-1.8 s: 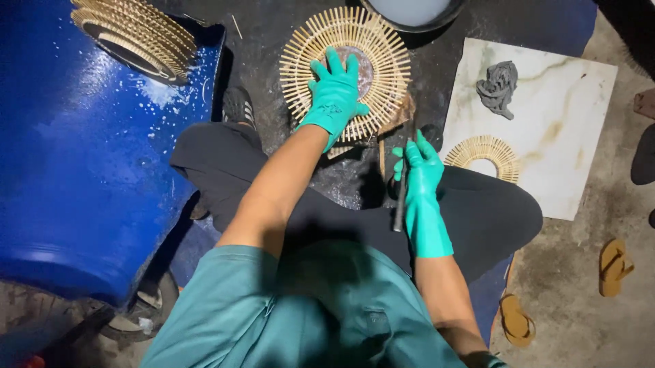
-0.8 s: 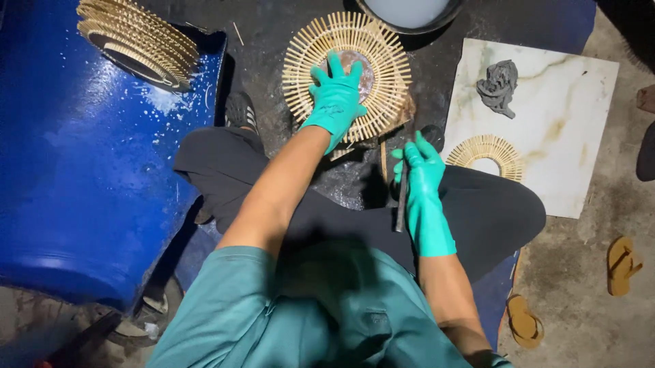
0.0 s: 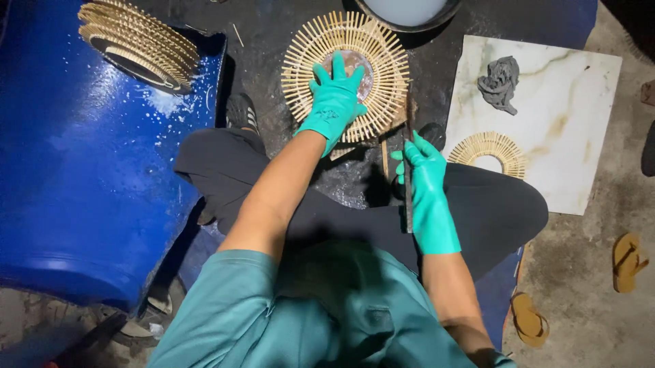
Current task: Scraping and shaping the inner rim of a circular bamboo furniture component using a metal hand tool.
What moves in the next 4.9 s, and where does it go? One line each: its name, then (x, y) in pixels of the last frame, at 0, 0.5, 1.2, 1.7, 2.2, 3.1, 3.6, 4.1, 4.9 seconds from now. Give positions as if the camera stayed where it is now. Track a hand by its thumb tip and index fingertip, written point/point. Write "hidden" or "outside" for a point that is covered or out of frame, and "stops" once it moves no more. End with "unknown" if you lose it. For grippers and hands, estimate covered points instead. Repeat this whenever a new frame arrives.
left hand: (363, 113)/(363, 67) (365, 110)/(340, 61) (357, 113)/(343, 58) (362, 110)/(338, 61) (357, 113)/(341, 63) (357, 112)/(342, 63) (359, 105)/(336, 64) (356, 109)/(332, 62) (347, 113)/(340, 61)
right hand: (410, 144)/(413, 133) (411, 146)/(415, 133) (413, 146)/(414, 134) (412, 145)/(414, 133) (416, 145)/(417, 134) (411, 145)/(412, 135) (399, 153)/(399, 145) (402, 147)/(406, 136) (410, 146)/(409, 135)

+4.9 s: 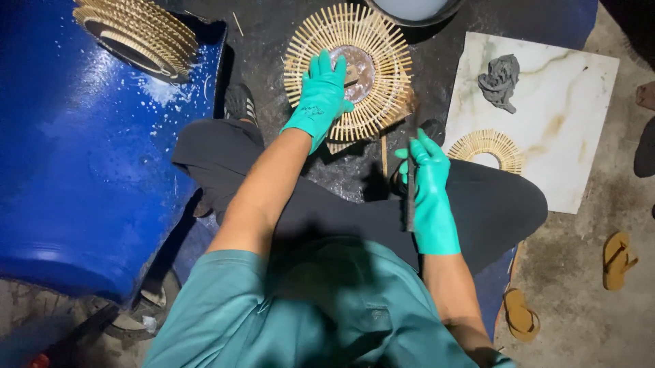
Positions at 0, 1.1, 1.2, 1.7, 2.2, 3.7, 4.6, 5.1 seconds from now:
left hand: (348, 109)/(340, 55) (364, 105)/(343, 55) (365, 105)/(341, 55) (363, 107)/(341, 54) (360, 112)/(352, 55) (365, 106)/(361, 60) (356, 112)/(379, 53) (364, 107)/(376, 65)

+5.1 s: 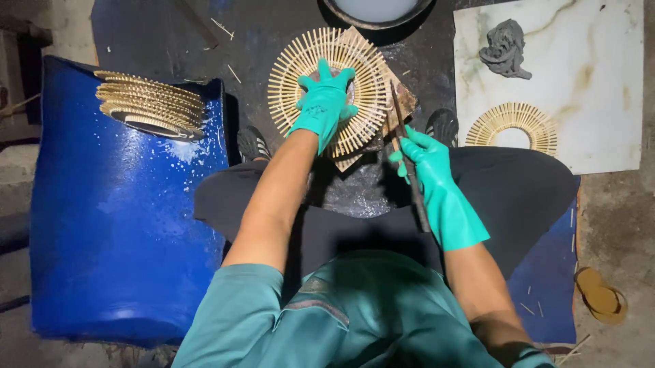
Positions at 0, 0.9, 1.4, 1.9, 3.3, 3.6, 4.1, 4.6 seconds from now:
left hand: (353, 117)/(353, 75) (352, 113)/(349, 68) (348, 117)/(343, 59) (353, 114)/(349, 65) (351, 118)/(355, 63) (347, 120)/(355, 63) (356, 114)/(353, 63) (358, 114)/(360, 68)

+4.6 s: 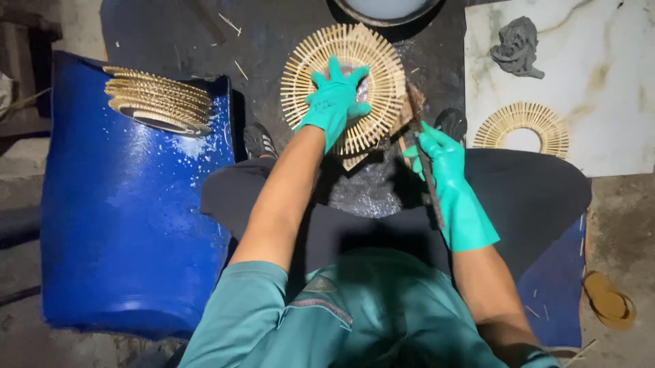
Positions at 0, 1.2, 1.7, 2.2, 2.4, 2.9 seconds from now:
round spoked bamboo ring: (343, 89) (346, 86) (348, 86) (340, 77) (353, 70) (354, 74)
long dark metal hand tool: (425, 158) (427, 152) (426, 153) (416, 146) (429, 125) (399, 53)
left hand: (366, 114)/(366, 67) (332, 112)/(331, 91) (343, 118)/(330, 88) (339, 112)/(323, 90) (317, 102)/(303, 95) (318, 108)/(317, 98)
right hand: (422, 134)/(419, 123) (426, 133)/(422, 122) (426, 132)/(422, 121) (416, 125)/(409, 116) (430, 105)/(431, 91) (388, 64)/(391, 49)

